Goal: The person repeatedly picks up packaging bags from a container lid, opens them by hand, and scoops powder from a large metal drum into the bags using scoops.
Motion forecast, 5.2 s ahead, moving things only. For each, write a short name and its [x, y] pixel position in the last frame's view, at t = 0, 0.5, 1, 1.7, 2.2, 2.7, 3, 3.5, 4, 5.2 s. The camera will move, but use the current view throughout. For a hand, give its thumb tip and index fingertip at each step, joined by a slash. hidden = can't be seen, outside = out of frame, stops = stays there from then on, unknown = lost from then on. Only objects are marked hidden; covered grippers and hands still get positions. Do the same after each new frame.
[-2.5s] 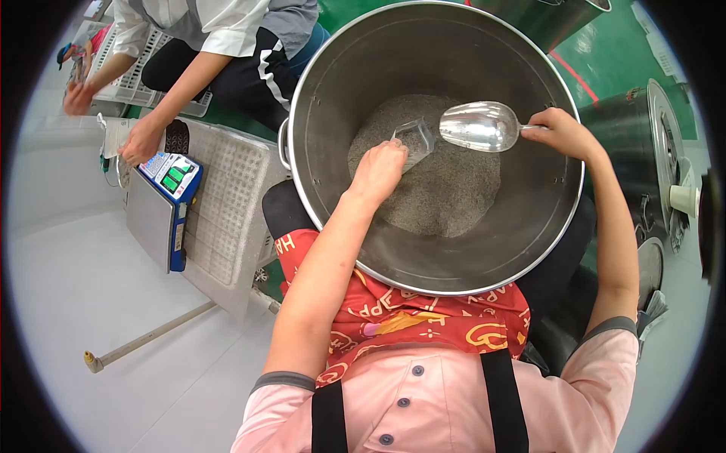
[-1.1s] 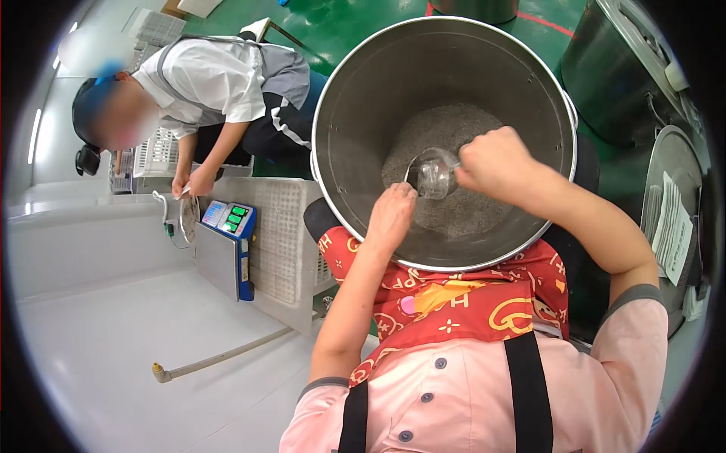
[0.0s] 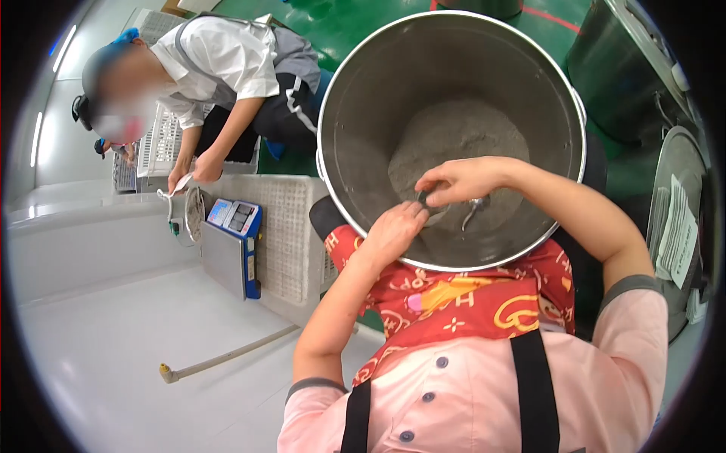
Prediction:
metal scoop: [475, 206] [475, 206] [475, 206] [475, 206] [475, 206] [475, 206] [475, 206] [469, 193] [490, 179] [451, 129]
white and brown pouch: [432, 206] [430, 194] [373, 239] [189, 250] [200, 257] stops
left hand: [411, 228]/[418, 219] [407, 235]/[414, 224] [281, 304]/[277, 296] [166, 262]/[165, 260] [226, 172]/[219, 157] [368, 142]/[360, 118] [337, 103]/[321, 96] [350, 62]/[339, 53] [355, 59]/[341, 47] [358, 60]/[346, 41]
right hand: [435, 162]/[431, 145] [433, 147]/[443, 156] [453, 237]/[456, 231] [459, 220]/[468, 218] [415, 167]/[409, 184] [483, 40]/[464, 52] [463, 125]/[467, 132] [460, 205]/[463, 210] [490, 185]/[495, 189] [471, 125]/[474, 124]

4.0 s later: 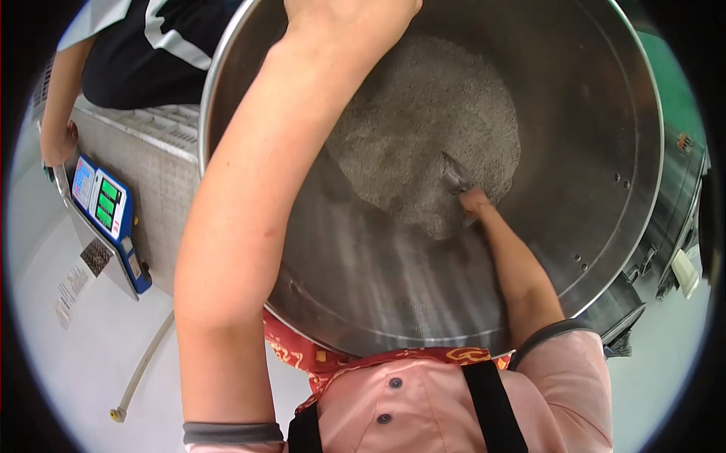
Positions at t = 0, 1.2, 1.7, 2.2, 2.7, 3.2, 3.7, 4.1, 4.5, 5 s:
metal scoop: [456, 177] [444, 99] [411, 187] [475, 101] [475, 60] [465, 204] [449, 228] [446, 237] stops
left hand: outside outside outside outside outside outside [282, 10]/[272, 7] [285, 61]/[247, 29] [538, 398]/[576, 399] outside
right hand: [455, 192]/[456, 193] [475, 115]/[478, 114] [432, 182]/[430, 177] [499, 122]/[498, 124] [497, 78]/[496, 73] [486, 209]/[487, 209] [471, 226]/[474, 217] [434, 206]/[448, 199] [609, 378]/[587, 360] [462, 386]/[483, 323]

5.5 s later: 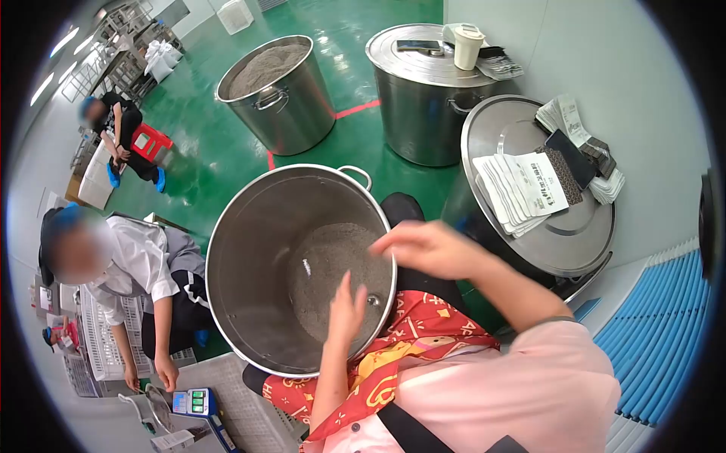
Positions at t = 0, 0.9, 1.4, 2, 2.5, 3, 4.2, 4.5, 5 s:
white and brown pouch: [547, 181] [547, 181] [547, 181] [547, 181] [547, 181] [542, 178] [555, 174] [457, 81] [272, 314]

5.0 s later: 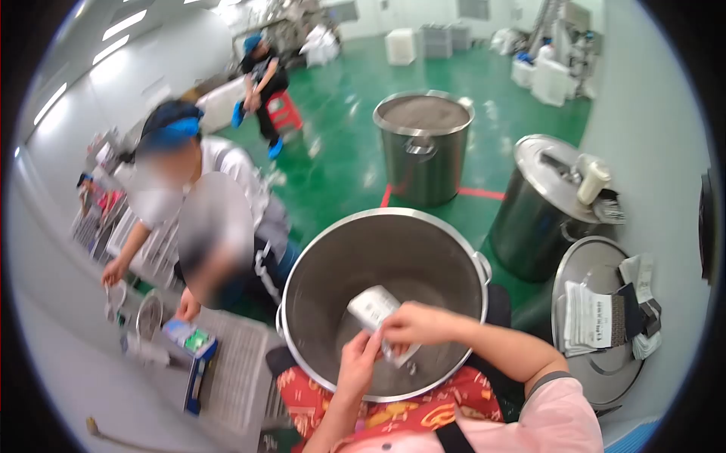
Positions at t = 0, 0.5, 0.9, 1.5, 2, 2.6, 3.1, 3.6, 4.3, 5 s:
metal scoop: [411, 367] [411, 367] [411, 367] [411, 367] [411, 367] [411, 367] [411, 367] [411, 367] [404, 371] [426, 322]
white and brown pouch: [382, 322] [380, 326] [339, 320] [344, 310] [319, 310] [402, 304] [371, 315] [379, 324] [343, 285] [329, 281]
left hand: [379, 332]/[388, 332] [373, 331]/[384, 329] [369, 322]/[371, 326] [364, 321]/[366, 318] [347, 324]/[343, 324] [437, 362]/[434, 362] [371, 322]/[368, 321] [371, 330]/[371, 322] [345, 303]/[346, 301] [332, 291]/[329, 286]
right hand: [389, 334]/[388, 341] [382, 340]/[388, 338] [363, 321]/[370, 339] [373, 309]/[382, 322] [376, 321]/[377, 320] [402, 316]/[390, 309] [377, 324]/[371, 320] [399, 333]/[397, 331] [411, 367]/[421, 366] [433, 308]/[437, 309]

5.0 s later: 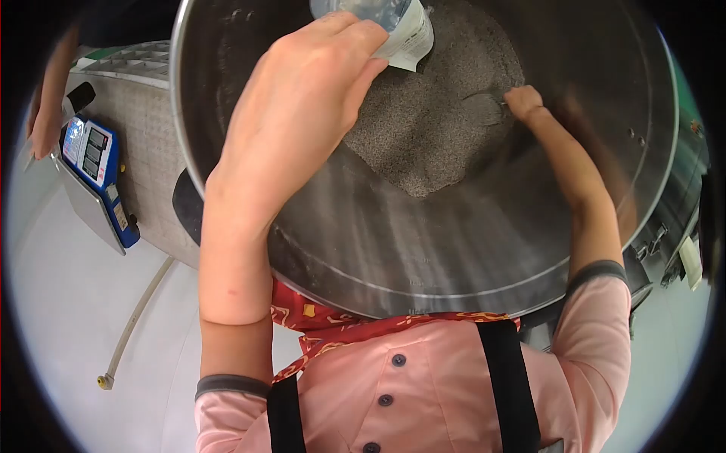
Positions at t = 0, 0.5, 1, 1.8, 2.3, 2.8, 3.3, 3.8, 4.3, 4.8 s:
metal scoop: [485, 108] [456, 104] [437, 112] [450, 170] [503, 131] [483, 150] [460, 151] [555, 156] [436, 166] [435, 162]
white and brown pouch: [386, 28] [365, 21] [393, 13] [381, 239] [400, 279] [406, 276] [391, 265] [400, 274] [416, 283] [445, 356]
left hand: [378, 60]/[374, 38] [380, 40]/[380, 25] [378, 48]/[393, 35] [374, 158]/[380, 153] [396, 198]/[390, 193] [402, 198]/[397, 192] [402, 190]/[398, 182] [390, 183]/[391, 178] [388, 172]/[393, 166] [406, 241]/[410, 236]
right hand: [511, 102]/[511, 105] [469, 107]/[468, 109] [453, 123]/[453, 122] [507, 193]/[491, 181] [572, 184]/[564, 163] [549, 204]/[570, 193] [518, 225]/[524, 220] [615, 296]/[624, 286] [442, 185]/[454, 187] [462, 197]/[464, 187]

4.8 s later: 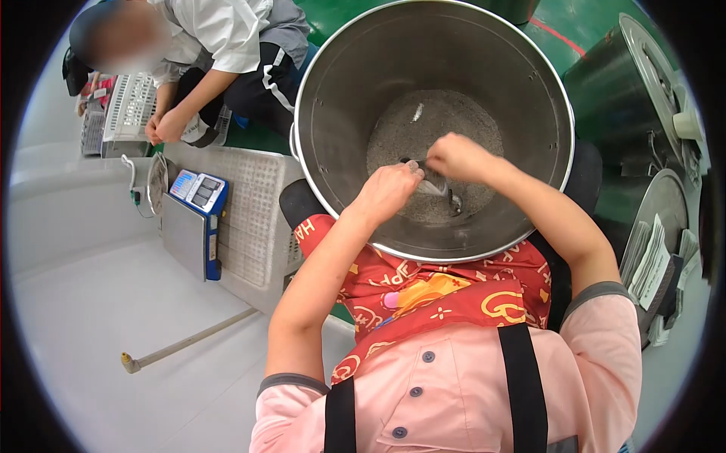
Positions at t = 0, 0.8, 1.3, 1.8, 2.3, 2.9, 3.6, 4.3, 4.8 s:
white and brown pouch: [427, 181] [423, 206] [413, 185] [429, 279] [158, 237] [155, 236] [153, 245] stops
left hand: [410, 184]/[412, 181] [390, 221]/[395, 216] [374, 226]/[382, 215] [352, 322]/[353, 310] [116, 255]/[115, 259] [124, 239]/[120, 239] [473, 211]/[482, 199] [457, 246]/[461, 232] [459, 245]/[463, 230]
right hand: [436, 157]/[438, 156] [423, 200]/[424, 202] [410, 125]/[401, 143] [389, 214]/[399, 229] [413, 231]/[416, 227] [428, 232]/[433, 224] [632, 211]/[636, 195] [648, 282]/[647, 279] [649, 283]/[648, 279]

